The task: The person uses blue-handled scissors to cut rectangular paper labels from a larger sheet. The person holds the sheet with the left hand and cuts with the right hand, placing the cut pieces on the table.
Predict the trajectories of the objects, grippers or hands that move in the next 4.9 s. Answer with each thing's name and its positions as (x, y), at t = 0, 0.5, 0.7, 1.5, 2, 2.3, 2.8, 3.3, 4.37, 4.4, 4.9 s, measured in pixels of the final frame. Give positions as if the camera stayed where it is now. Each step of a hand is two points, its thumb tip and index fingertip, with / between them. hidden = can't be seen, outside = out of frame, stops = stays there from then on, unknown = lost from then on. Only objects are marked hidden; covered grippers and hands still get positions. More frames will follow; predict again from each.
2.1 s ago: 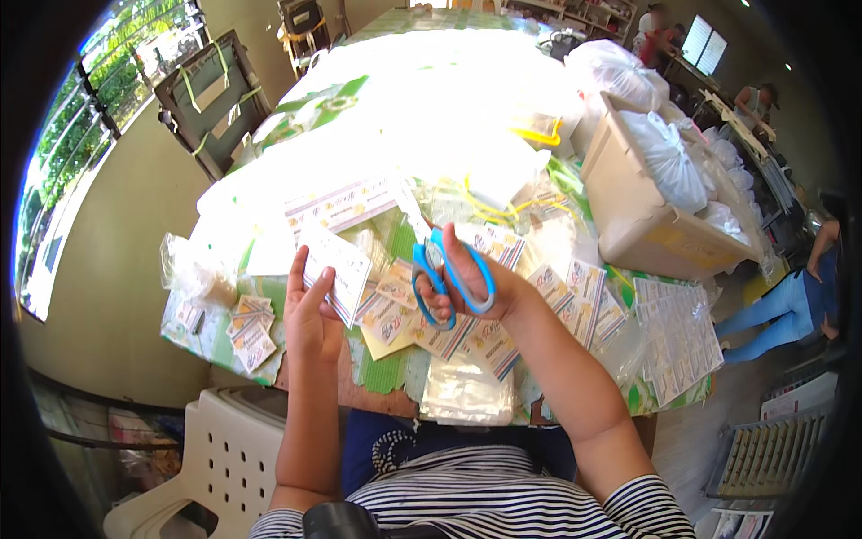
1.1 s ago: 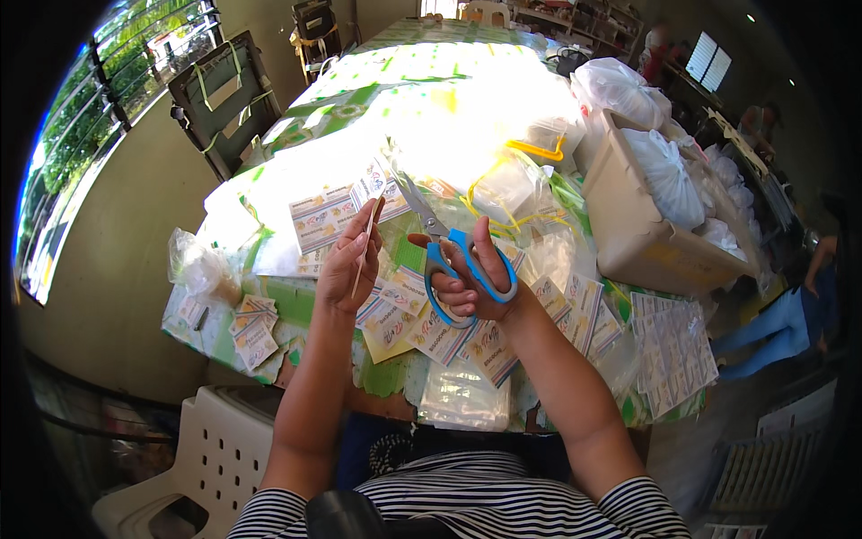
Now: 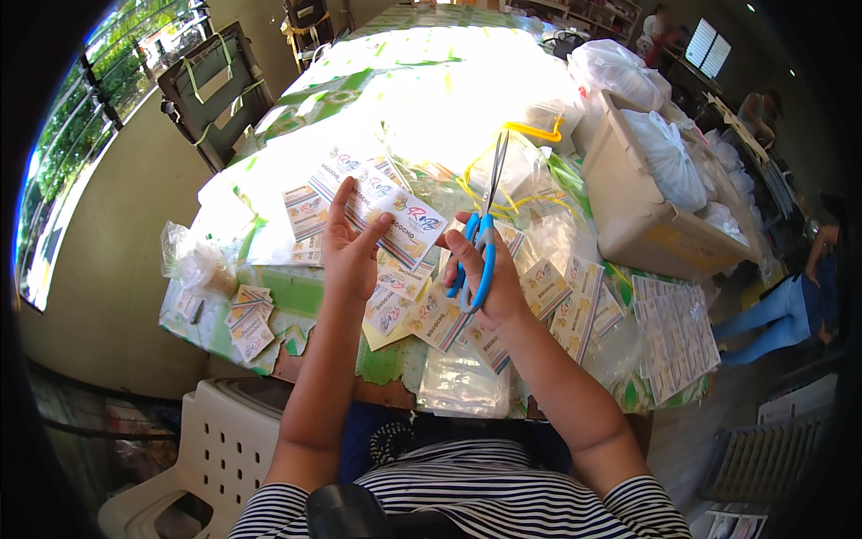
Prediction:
blue-handled scissors: (482, 229) (530, 249) (511, 273) (523, 285) (452, 328) (448, 319) (442, 320) (440, 317) (421, 317) (417, 319) (420, 324)
printed Biscocho label strip: (377, 206) (424, 278) (432, 289) (379, 253) (365, 259) (375, 268) (372, 273) (362, 273) (307, 272) (306, 267) (369, 256)
left hand: (389, 220)/(355, 179) (357, 288)/(354, 252) (374, 306)/(375, 286) (325, 286)/(325, 266) (315, 283)/(314, 261) (323, 290)/(323, 270) (320, 301)/(316, 274) (317, 299)/(316, 274) (296, 284)/(296, 266) (288, 278)/(288, 259) (353, 261)/(352, 242)
right hand: (453, 230)/(456, 220) (506, 287)/(523, 244) (501, 301)/(517, 261) (507, 325)/(510, 281) (443, 374)/(439, 317) (438, 367)/(435, 311) (441, 369)/(428, 309) (431, 361)/(427, 324) (408, 349)/(411, 320) (407, 354)/(409, 319) (411, 364)/(406, 316)

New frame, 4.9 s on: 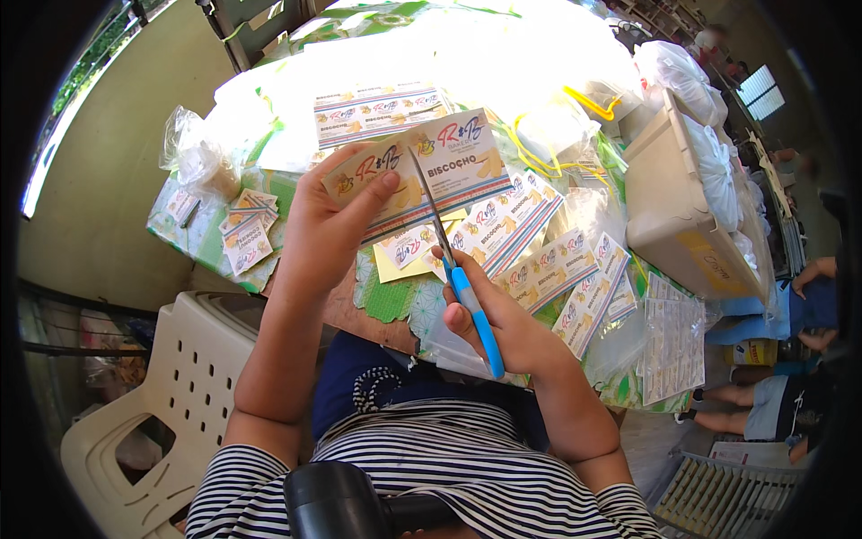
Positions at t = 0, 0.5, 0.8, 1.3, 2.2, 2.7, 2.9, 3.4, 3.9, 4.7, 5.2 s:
blue-handled scissors: (451, 263) (447, 257) (448, 253) (445, 251) (551, 292) (568, 305) (525, 310) (496, 281) (492, 281) (471, 251) (448, 266)
printed Biscocho label strip: (418, 172) (411, 171) (389, 207) (391, 202) (378, 193) hidden hidden hidden hidden hidden hidden
printed Biscocho label strip: (500, 225) (500, 225) (500, 225) (500, 225) (496, 234) (494, 174) (466, 184) (448, 215) (439, 213) (393, 216) (401, 174)
left hand: (396, 174)/(397, 154) (395, 175)/(394, 156) (411, 196)/(406, 175) (411, 190)/(411, 173) (470, 224)/(451, 205) (448, 172)/(441, 162) (409, 160)/(403, 173) (413, 191)/(397, 198) (405, 191)/(391, 201) (348, 212)/(350, 193) (357, 170)/(358, 148)
right hand: (436, 306)/(434, 251) (429, 304)/(434, 259) (427, 294)/(433, 243) (421, 282)/(428, 257) (579, 326)/(509, 290) (579, 338)/(536, 299) (521, 350)/(508, 296) (491, 328)/(475, 274) (480, 327)/(469, 285) (462, 279)/(447, 262) (440, 306)/(429, 261)

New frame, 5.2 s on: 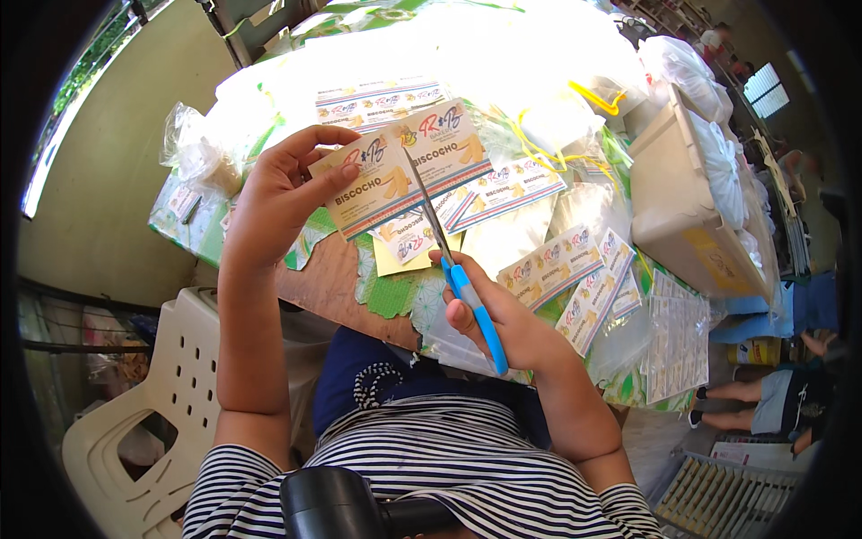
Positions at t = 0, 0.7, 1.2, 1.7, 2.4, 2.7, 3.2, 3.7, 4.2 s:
blue-handled scissors: (450, 261) (455, 260) (451, 254) (441, 245) (565, 276) (544, 274) (487, 271) stops
printed Biscocho label strip: (401, 167) (420, 184) (391, 208) (381, 207) (384, 212) (386, 214) hidden hidden hidden
printed Biscocho label strip: (496, 193) (496, 193) (496, 193) (496, 193) (499, 179) (506, 106) (445, 195) (439, 201) (439, 201)
left hand: (358, 164)/(359, 142) (384, 183)/(386, 156) (387, 194)/(390, 167) (366, 184)/(363, 157) (487, 164)/(476, 153) (457, 93)/(455, 85) (402, 156)/(407, 146) (400, 161)/(404, 154) (402, 160)/(406, 153)
right hand: (441, 302)/(432, 257) (442, 304)/(437, 262) (435, 292)/(431, 260) (435, 265)/(418, 265) (586, 303)/(527, 274) (531, 312)/(521, 267) (474, 316)/(471, 259) stops

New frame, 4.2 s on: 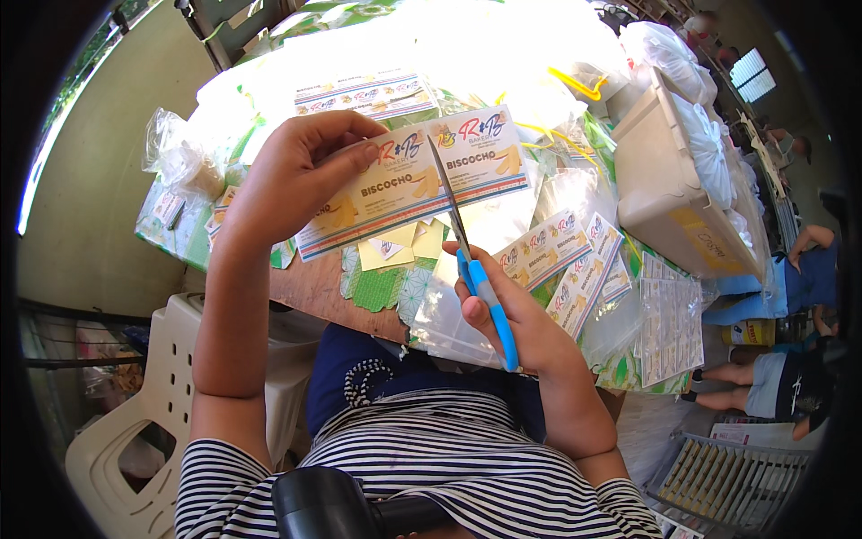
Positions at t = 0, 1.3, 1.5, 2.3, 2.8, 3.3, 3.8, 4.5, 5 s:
blue-handled scissors: (467, 256) (451, 241) (448, 244) (440, 255) (442, 255) (440, 250) (432, 244) (579, 266) (622, 249)
printed Biscocho label strip: (409, 183) (369, 211) (348, 183) (402, 163) (405, 169) (411, 185) (373, 202) (394, 214) hidden
printed Biscocho label strip: (537, 252) (537, 252) (537, 252) (537, 252) (537, 252) (537, 252) (537, 252) (527, 261) (510, 244)
left hand: (379, 151)/(383, 144) (342, 195)/(347, 182) (313, 173)/(320, 160) (371, 145)/(377, 128) (374, 149)/(380, 131) (384, 167)/(383, 141) (375, 170)/(373, 149) (501, 266)/(479, 234) (445, 218)/(447, 208)
right hand: (458, 304)/(449, 249) (439, 275)/(428, 251) (435, 279)/(431, 247) (427, 307)/(426, 245) (432, 307)/(426, 246) (423, 299)/(422, 248) (419, 283)/(416, 261) (615, 303)/(530, 254) (577, 267)/(617, 229)

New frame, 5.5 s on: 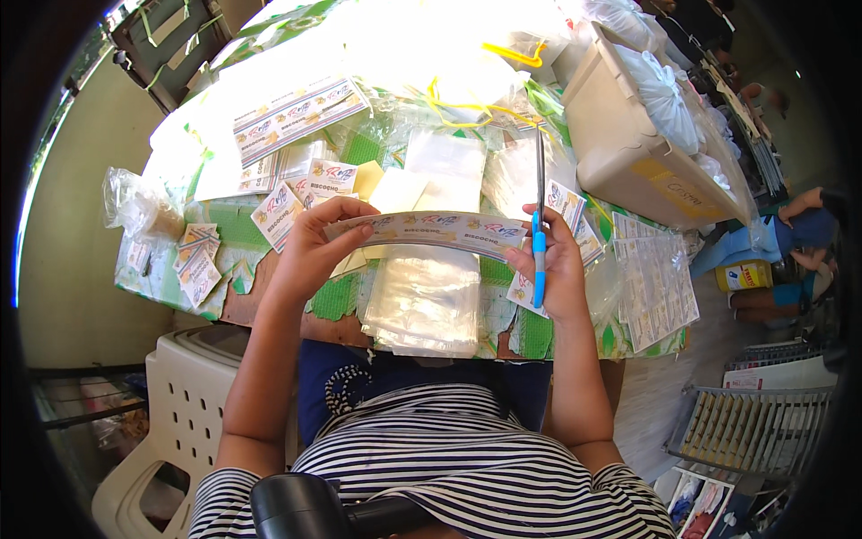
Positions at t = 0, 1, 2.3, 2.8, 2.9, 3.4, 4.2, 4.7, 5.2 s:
blue-handled scissors: (540, 220) (468, 249) (412, 235) (394, 232) (390, 230) (385, 232) (376, 235) (376, 229) (358, 254)
printed Biscocho label strip: (431, 228) (307, 152) (296, 174) (297, 195) (297, 195) (271, 212) (261, 230) (266, 232) (248, 172)
left hand: (372, 230)/(376, 215) (250, 195)/(253, 178) (254, 214)/(256, 193) (261, 227)/(258, 206) (260, 227)/(259, 207) (264, 228)/(265, 210) (251, 241)/(253, 222) (258, 241)/(260, 224) (243, 195)/(242, 175)
right hand: (504, 252)/(525, 208) (448, 293)/(453, 244) (394, 284)/(395, 247) (378, 274)/(376, 239) (373, 272)/(373, 242) (368, 273)/(372, 256) (364, 274)/(364, 249) (371, 256)/(359, 249) (351, 295)/(343, 243)

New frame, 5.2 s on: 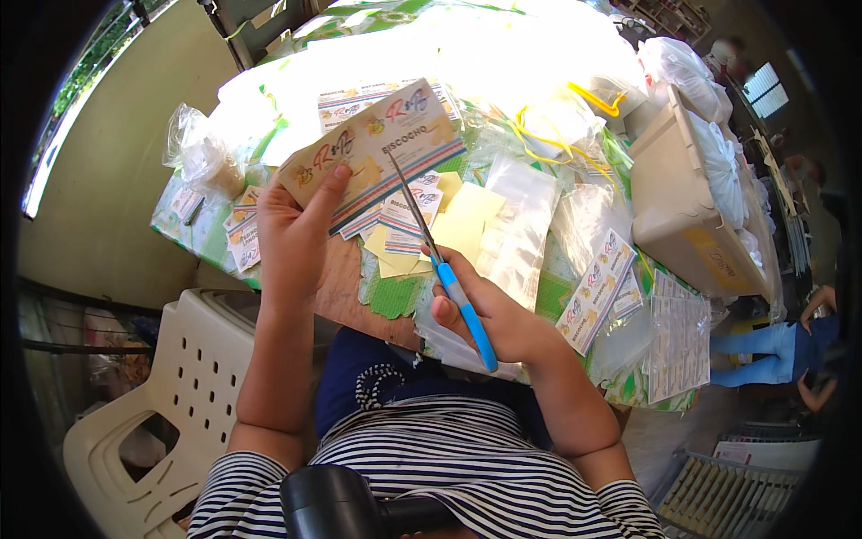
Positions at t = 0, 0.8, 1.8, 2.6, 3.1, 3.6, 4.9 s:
blue-handled scissors: (439, 260) (450, 260) (437, 241) (598, 290) (646, 311) (626, 314) (525, 302)
printed Biscocho label strip: (373, 154) (413, 170) (367, 199) hidden hidden hidden hidden
printed Biscocho label strip: (595, 291) (595, 291) (595, 291) (595, 291) (595, 291) (609, 295) (458, 200)
left hand: (338, 172)/(337, 152) (386, 180)/(383, 156) (381, 186)/(378, 179) (435, 259)/(433, 218) (487, 248)/(484, 197) (587, 303)/(589, 255) (408, 163)/(387, 175)
right hand: (427, 299)/(422, 246) (431, 304)/(429, 262) (428, 261)/(418, 263) (627, 331)/(557, 285) (663, 347)/(614, 294) (612, 318)/(614, 306) (515, 351)/(500, 285)

